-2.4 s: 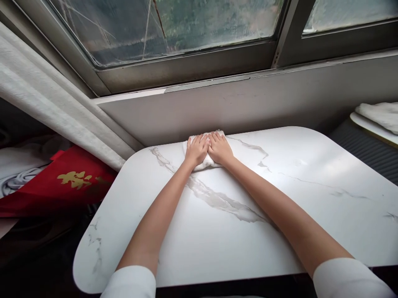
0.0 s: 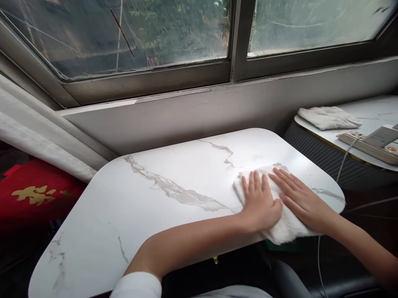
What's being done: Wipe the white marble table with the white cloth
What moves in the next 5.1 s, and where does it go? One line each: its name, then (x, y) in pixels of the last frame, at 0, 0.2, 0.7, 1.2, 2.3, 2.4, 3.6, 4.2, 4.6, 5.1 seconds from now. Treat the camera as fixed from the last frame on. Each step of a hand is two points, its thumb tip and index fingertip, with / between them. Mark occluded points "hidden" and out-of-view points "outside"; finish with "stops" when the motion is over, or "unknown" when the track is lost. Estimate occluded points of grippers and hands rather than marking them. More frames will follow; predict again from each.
folded white cloth: (275, 204) (301, 206) (267, 151) (255, 151) (217, 152) (216, 149) (193, 226) (170, 155) (164, 166) (126, 259)
left hand: (282, 197)/(266, 174) (310, 199)/(289, 174) (269, 142)/(265, 136) (256, 141)/(254, 134) (216, 143)/(218, 138) (213, 141)/(215, 136) (190, 206)/(194, 186) (167, 146)/(171, 141) (160, 155)/(165, 150) (123, 228)/(135, 206)
right hand: (280, 195)/(269, 174) (306, 194)/(291, 173) (271, 143)/(265, 137) (260, 142)/(256, 135) (220, 145)/(219, 138) (218, 143)/(215, 137) (194, 218)/(187, 193) (171, 150)/(171, 143) (164, 160)/(164, 152) (126, 262)/(125, 220)

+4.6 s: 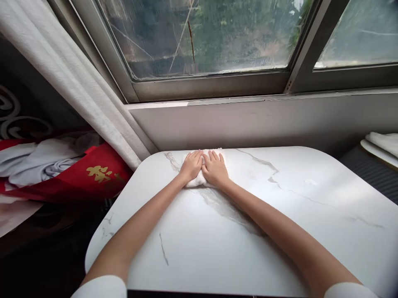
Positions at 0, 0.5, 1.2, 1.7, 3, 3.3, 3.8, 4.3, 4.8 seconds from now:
folded white cloth: (202, 169) (172, 261) (181, 165) (156, 175) (184, 166) (191, 182) (227, 268) (222, 174) (236, 171)
left hand: (201, 158)/(204, 152) (169, 226)/(179, 206) (179, 154)/(184, 149) (156, 164)/(162, 158) (181, 156)/(185, 151) (188, 169)/(191, 161) (221, 244)/(220, 213) (221, 163)/(221, 155) (235, 161)/(235, 153)
right hand: (205, 164)/(204, 155) (175, 266)/(171, 219) (181, 162)/(182, 151) (155, 173)/(158, 160) (184, 162)/(185, 151) (193, 176)/(192, 162) (230, 255)/(217, 221) (225, 165)/(220, 155) (240, 164)/(237, 154)

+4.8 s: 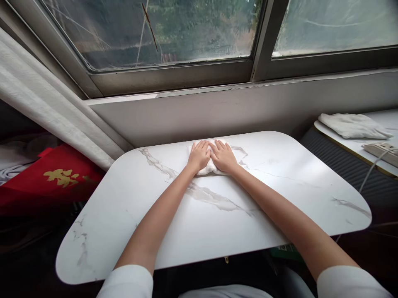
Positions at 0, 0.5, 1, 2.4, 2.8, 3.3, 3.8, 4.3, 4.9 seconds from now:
folded white cloth: (210, 159) (246, 213) (249, 182) (312, 217) (270, 185) (233, 147) (238, 190) (214, 226) (195, 153)
left hand: (208, 149)/(209, 142) (246, 199)/(239, 179) (246, 170)/(243, 158) (316, 208)/(301, 184) (272, 176)/(267, 162) (233, 141)/(232, 134) (239, 180)/(237, 165) (212, 207)/(213, 184) (193, 143)/(195, 139)
right hand: (212, 152)/(210, 143) (250, 204)/(239, 182) (250, 169)/(245, 159) (312, 205)/(307, 181) (273, 174)/(269, 159) (237, 139)/(235, 132) (241, 179)/(239, 164) (216, 213)/(213, 188) (196, 146)/(198, 139)

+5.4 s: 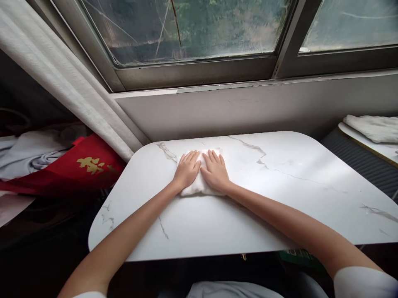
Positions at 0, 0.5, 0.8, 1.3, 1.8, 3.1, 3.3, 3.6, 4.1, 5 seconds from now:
folded white cloth: (200, 174) (167, 231) (170, 183) (171, 152) (138, 190) (194, 156) (198, 170) (211, 217) (232, 189) (271, 180)
left hand: (199, 161)/(201, 153) (165, 205)/(172, 189) (168, 170)/(171, 161) (169, 143)/(172, 138) (139, 175)/(146, 165) (191, 147)/(193, 141) (196, 160)/(196, 151) (206, 204)/(207, 184) (230, 177)/(229, 163) (271, 171)/(265, 157)
right hand: (202, 166)/(203, 154) (161, 237)/(165, 197) (170, 175)/(173, 160) (170, 145)/(175, 136) (138, 183)/(144, 166) (191, 147)/(195, 140) (196, 160)/(198, 150) (208, 208)/(205, 183) (232, 174)/(227, 161) (271, 169)/(264, 156)

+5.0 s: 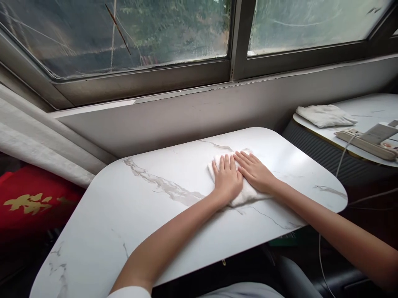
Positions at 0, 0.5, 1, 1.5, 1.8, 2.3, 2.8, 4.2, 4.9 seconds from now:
folded white cloth: (241, 178) (267, 208) (260, 149) (307, 182) (316, 207) (261, 159) (231, 147) (192, 159) (186, 194)
left hand: (238, 170)/(233, 157) (265, 204)/(254, 176) (259, 142)/(253, 134) (309, 176)/(296, 158) (323, 203)/(308, 178) (258, 148)/(255, 140) (229, 140)/(226, 134) (188, 149)/(190, 144) (182, 181)/(185, 169)
right hand: (238, 168)/(232, 155) (259, 193)/(247, 175) (258, 139)/(252, 133) (304, 173)/(294, 157) (313, 195)/(304, 174) (259, 148)/(255, 141) (231, 140)/(228, 133) (191, 152)/(191, 143) (190, 189)/(184, 174)

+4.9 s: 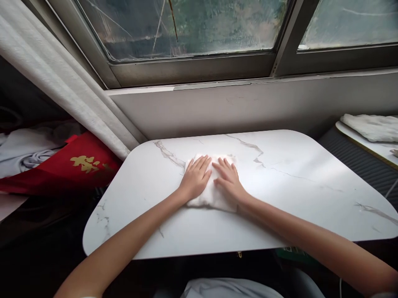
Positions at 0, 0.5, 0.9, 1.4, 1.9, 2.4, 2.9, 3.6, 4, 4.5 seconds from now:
folded white cloth: (211, 183) (188, 207) (189, 153) (157, 155) (134, 228) (161, 179) (191, 152) (220, 230) (217, 159) (237, 163)
left hand: (209, 170)/(212, 159) (186, 188)/(190, 174) (187, 145)/(188, 138) (159, 146)/(164, 140) (131, 208)/(143, 189) (158, 169)/(163, 159) (188, 145)/(190, 139) (219, 218)/(220, 191) (217, 151)/(217, 142) (234, 153)/(231, 144)
right hand: (215, 179)/(210, 164) (190, 204)/(185, 178) (189, 147)/(189, 138) (157, 151)/(162, 141) (110, 249)/(128, 205) (158, 168)/(163, 157) (192, 145)/(192, 138) (222, 216)/(213, 190) (220, 149)/(217, 139) (240, 153)/(235, 144)

